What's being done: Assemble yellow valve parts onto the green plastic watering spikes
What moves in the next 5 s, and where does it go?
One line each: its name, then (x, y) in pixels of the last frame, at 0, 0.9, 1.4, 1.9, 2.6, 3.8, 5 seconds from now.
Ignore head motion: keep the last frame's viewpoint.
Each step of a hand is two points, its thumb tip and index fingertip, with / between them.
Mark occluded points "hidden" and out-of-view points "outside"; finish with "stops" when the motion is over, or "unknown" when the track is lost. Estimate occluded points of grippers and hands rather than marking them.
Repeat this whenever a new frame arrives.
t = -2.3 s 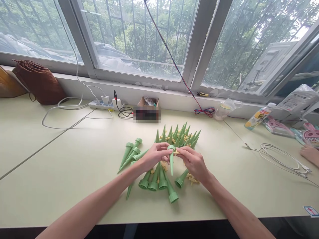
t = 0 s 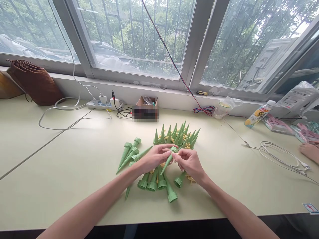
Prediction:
left hand: (175, 151)/(179, 148) (174, 151)/(179, 148) (174, 150)/(179, 146) (174, 149)/(179, 146) (173, 152)/(172, 150) (164, 152)/(160, 155) (170, 150)/(170, 152)
right hand: (173, 154)/(178, 163) (172, 153)/(177, 163) (180, 149)/(178, 158) (178, 152)/(177, 154) (184, 146)/(182, 149) (179, 151)/(177, 154) (177, 153)/(172, 152)

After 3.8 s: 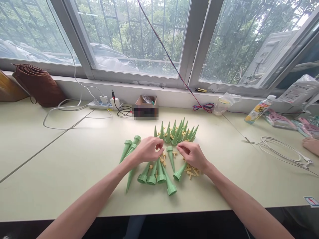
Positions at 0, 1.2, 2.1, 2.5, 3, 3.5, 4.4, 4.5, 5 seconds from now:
green plastic watering spike: (171, 157) (171, 157) (171, 157) (171, 157) (170, 157) (168, 149) (169, 151) stops
yellow valve body: (175, 154) (175, 154) (175, 154) (175, 154) (174, 151) (173, 143) (174, 146) stops
left hand: (164, 149)/(160, 152) (169, 147)/(170, 149) (169, 151)/(178, 151) (171, 150)/(172, 147) (171, 148)/(171, 148) (169, 141)/(168, 141) (170, 143)/(169, 142) stops
right hand: (178, 147)/(176, 151) (176, 150)/(172, 149) (175, 151)/(172, 147) (177, 148)/(177, 147) (179, 145)/(176, 144) (181, 144)/(179, 143) (177, 148)/(176, 146) stops

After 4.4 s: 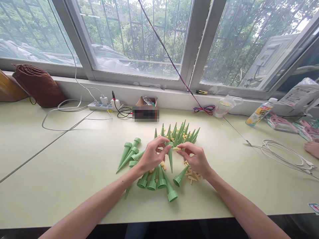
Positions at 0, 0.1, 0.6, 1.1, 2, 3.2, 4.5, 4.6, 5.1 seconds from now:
right hand: (178, 151)/(177, 149) (178, 152)/(177, 150) (178, 151)/(177, 151) (178, 151)/(178, 150) (179, 149)/(179, 156) (179, 149)/(178, 155) (179, 149)/(179, 155) (178, 151)/(178, 151) (178, 149)/(181, 158)

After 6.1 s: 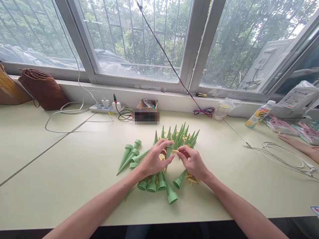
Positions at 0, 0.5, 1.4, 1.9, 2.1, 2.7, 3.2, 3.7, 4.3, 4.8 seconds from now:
left hand: (173, 156)/(175, 145) (174, 156)/(176, 146) (174, 156)/(175, 146) (174, 157)/(175, 147) (174, 158)/(176, 148) (174, 156)/(175, 148) (174, 157)/(176, 149) (174, 157)/(175, 148) (174, 157)/(176, 147) (173, 157)/(177, 153)
right hand: (178, 152)/(177, 155) (179, 151)/(180, 160) (178, 152)/(179, 160) (178, 153)/(177, 157) (179, 151)/(181, 161) (177, 153)/(179, 159) (177, 152)/(180, 161) (178, 152)/(180, 160) (178, 151)/(181, 160) (175, 154)/(177, 161)

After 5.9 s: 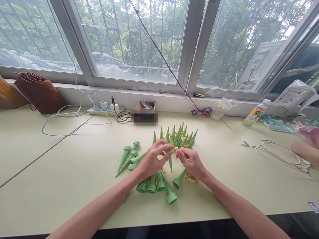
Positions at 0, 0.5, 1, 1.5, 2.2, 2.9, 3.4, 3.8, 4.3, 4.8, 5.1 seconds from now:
green plastic watering spike: (170, 158) (173, 151) (177, 148) (178, 155) (178, 151) (176, 155) (174, 155) (166, 145) (162, 141) stops
yellow valve body: (175, 150) (172, 142) (174, 143) hidden hidden hidden hidden (171, 151) (166, 148) stops
left hand: (171, 153)/(175, 147) (166, 145)/(172, 143) (171, 150)/(172, 147) (170, 153)/(175, 148) (175, 159)/(173, 159) (176, 163)/(171, 165) (175, 160)/(175, 159) (168, 149)/(167, 149) (163, 146)/(162, 148) (163, 145)/(163, 141) (162, 139)/(160, 140)
right hand: (178, 150)/(178, 160) (173, 157)/(175, 152) (181, 150)/(181, 148) (180, 153)/(179, 155) (181, 147)/(180, 146) (178, 150)/(178, 152) (177, 154)/(174, 155) (182, 148)/(181, 146) (180, 150)/(178, 152) stops

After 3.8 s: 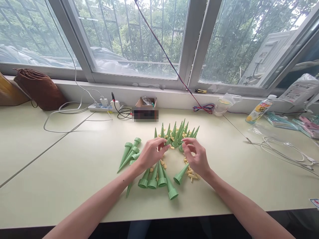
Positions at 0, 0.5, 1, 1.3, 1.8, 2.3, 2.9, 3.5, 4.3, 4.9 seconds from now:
green plastic watering spike: (137, 156) (137, 156) (137, 156) (137, 156) (137, 156) (137, 156) (141, 154) (144, 153) (163, 147) (166, 153)
left hand: (169, 146)/(168, 146) (164, 142)/(163, 145) (164, 142)/(164, 138) (163, 136)/(161, 137) (168, 146)/(164, 153) (168, 149)/(167, 153) (167, 142)/(161, 149) (147, 148)/(146, 150) (166, 133)/(164, 133) (169, 148)/(166, 148)
right hand: (183, 145)/(182, 143) (180, 147)/(179, 149) (180, 147)/(179, 150) (181, 147)/(180, 149) (183, 145)/(181, 149) (183, 146)/(182, 152) (178, 151)/(178, 157) (174, 158)/(175, 167) (175, 154)/(176, 161) (173, 154)/(173, 154)

